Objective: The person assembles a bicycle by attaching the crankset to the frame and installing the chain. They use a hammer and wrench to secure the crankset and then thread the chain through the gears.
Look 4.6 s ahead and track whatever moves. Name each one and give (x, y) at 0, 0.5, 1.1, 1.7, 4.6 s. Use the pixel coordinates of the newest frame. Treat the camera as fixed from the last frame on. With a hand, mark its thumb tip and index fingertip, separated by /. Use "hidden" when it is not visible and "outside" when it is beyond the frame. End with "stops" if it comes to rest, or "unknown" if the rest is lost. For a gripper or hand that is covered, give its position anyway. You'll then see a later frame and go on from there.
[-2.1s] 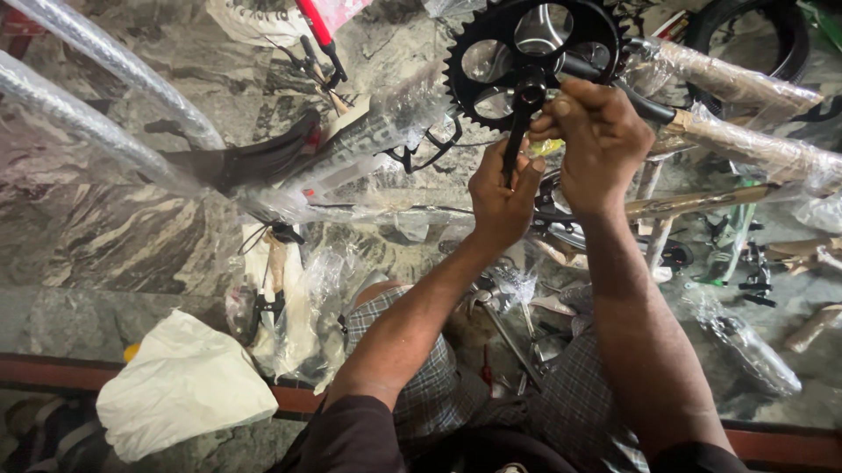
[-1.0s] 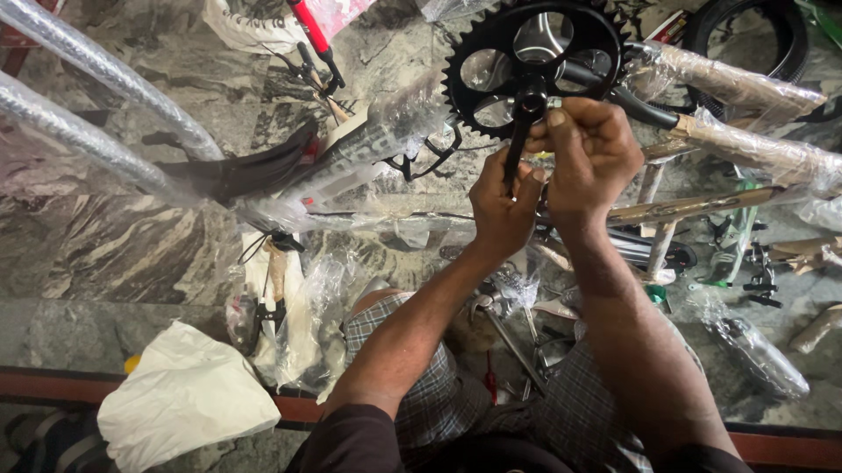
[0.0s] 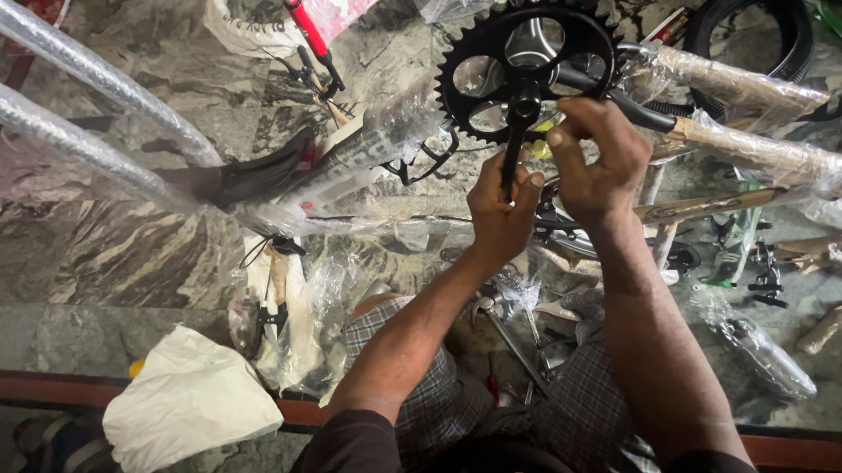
left hand: (539, 175)/(523, 152) (540, 177)/(524, 153) (539, 178)/(523, 155) (538, 178)/(522, 154) (575, 291)/(572, 279)
right hand: (564, 126)/(566, 113) (573, 131)/(566, 129) (561, 112)/(562, 105) (559, 116)/(559, 109) (579, 283)/(582, 275)

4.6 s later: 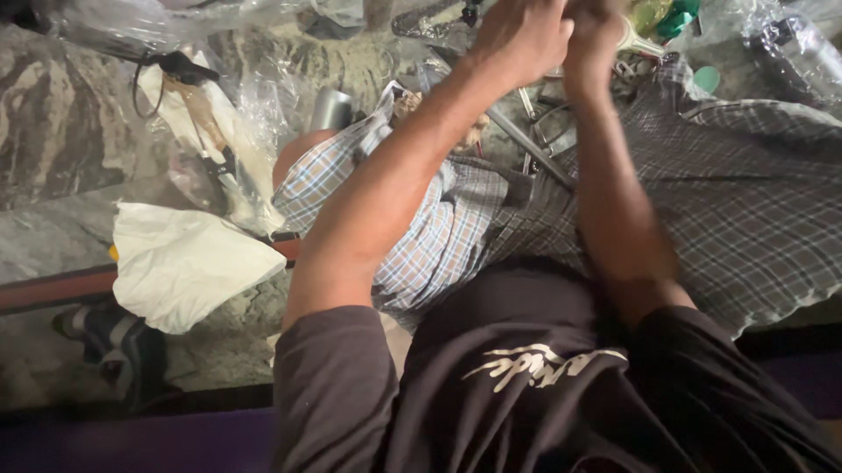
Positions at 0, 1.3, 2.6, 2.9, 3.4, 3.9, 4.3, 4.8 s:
left hand: (563, 25)/(558, 4) outside outside outside outside outside outside outside
right hand: (571, 10)/outside (511, 70)/(512, 65) outside outside outside outside outside outside

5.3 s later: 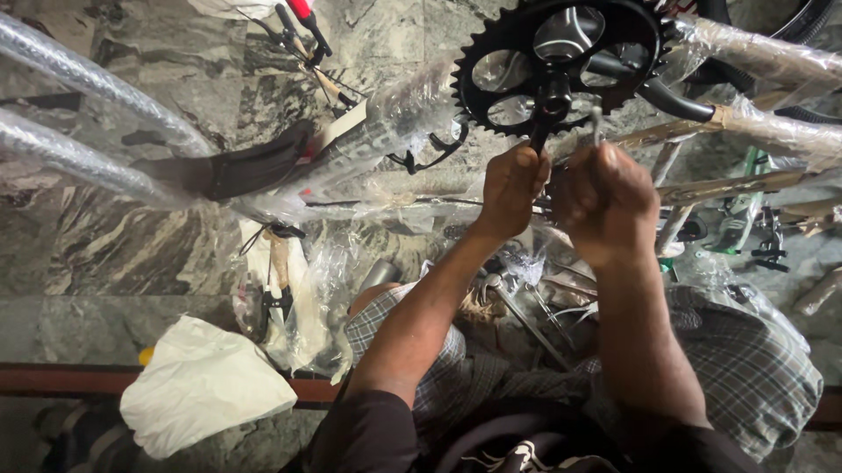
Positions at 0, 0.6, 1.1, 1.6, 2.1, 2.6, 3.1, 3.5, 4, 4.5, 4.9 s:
black crankset with chainring: (558, 71) (542, 63) (552, 60) (554, 57) (542, 53) (544, 52) (536, 51) (541, 54) (541, 54) (551, 56) (546, 80)
small silver open-end wrench: (596, 134) (563, 118) (558, 130) (573, 167) (552, 120) (548, 125) (554, 154) (567, 115) (554, 116) (560, 121) (565, 126)
left hand: (521, 154)/(536, 183) (515, 140)/(527, 172) (522, 144)/(530, 166) (520, 142)/(528, 170) (509, 140)/(524, 167) (517, 140)/(534, 153) (513, 141)/(521, 165) (513, 140)/(523, 167) (513, 141)/(524, 164) (522, 147)/(529, 166) (525, 140)/(538, 154)
right hand: (616, 153)/(584, 169) (575, 128)/(547, 141) (572, 151)/(547, 165) (566, 189)/(554, 186) (554, 151)/(538, 135) (560, 143)/(537, 155) (553, 173)/(536, 184) (578, 135)/(554, 133) (562, 135)/(542, 146) (567, 139)/(551, 150) (567, 147)/(551, 153)

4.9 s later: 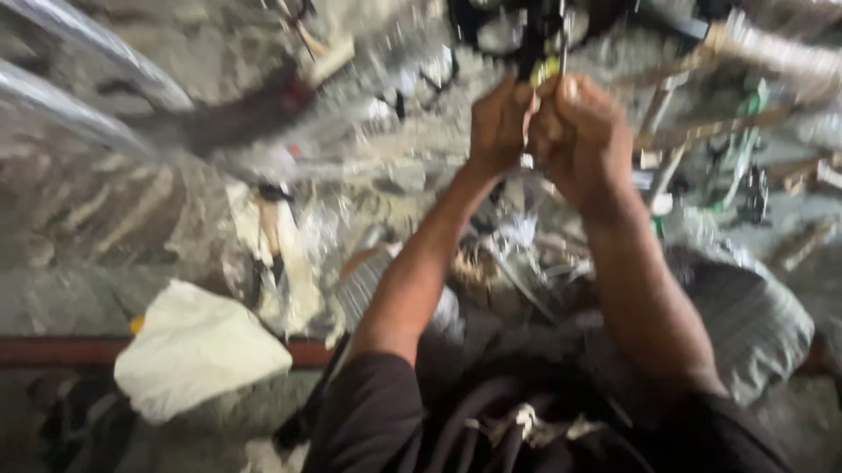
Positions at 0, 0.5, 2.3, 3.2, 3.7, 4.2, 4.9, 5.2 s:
plastic-wrapped silver water bottle: hidden hidden hidden (743, 253) (744, 291) (745, 248) (661, 166) (470, 189)
left hand: (521, 83)/(534, 102) (537, 134)/(533, 148) unknown
right hand: (567, 84)/(550, 92) (566, 138)/(560, 155) (786, 251)/(766, 255) (714, 254)/(739, 230) (769, 241)/(775, 242) (712, 267)/(753, 269) (666, 207)/(680, 143) (501, 211)/(492, 165)

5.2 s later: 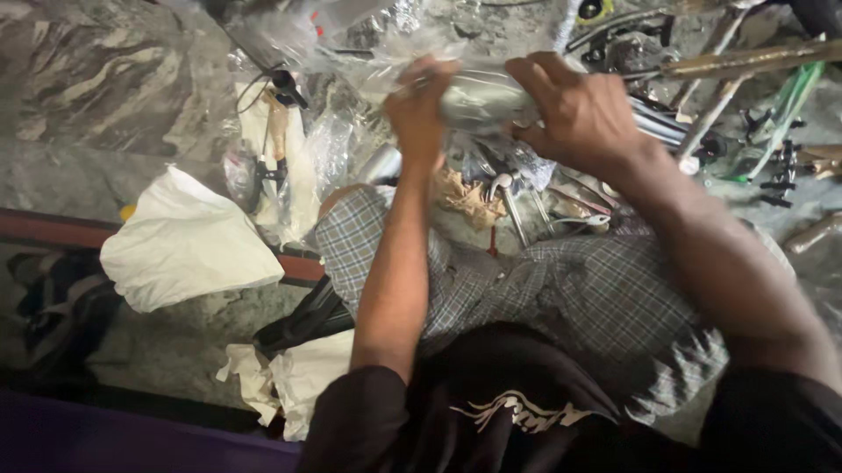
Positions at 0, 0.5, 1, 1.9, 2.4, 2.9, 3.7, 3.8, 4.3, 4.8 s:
plastic-wrapped silver water bottle: (487, 97) (365, 25) (385, 0) outside outside outside outside outside outside outside
left hand: (449, 71)/(441, 57) (318, 39)/(327, 38) (328, 20)/(335, 17) outside outside outside outside outside outside outside
right hand: (517, 128)/(520, 69) (486, 53)/(494, 38) outside outside outside outside outside outside outside outside

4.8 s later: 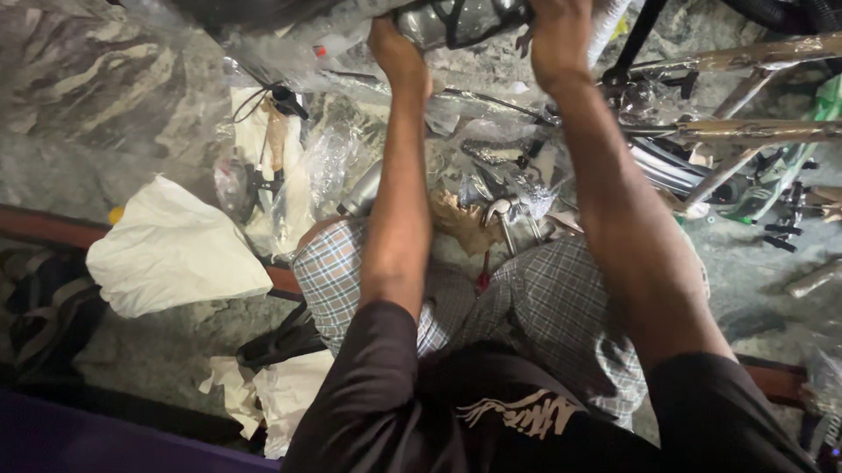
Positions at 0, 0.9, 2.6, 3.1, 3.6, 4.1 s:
plastic-wrapped silver water bottle: (454, 20) (448, 36) hidden hidden hidden hidden
left hand: (381, 12)/outside (429, 105)/(437, 105) (394, 31)/(404, 32) unknown
right hand: (544, 2)/outside (557, 61)/(544, 47) unknown

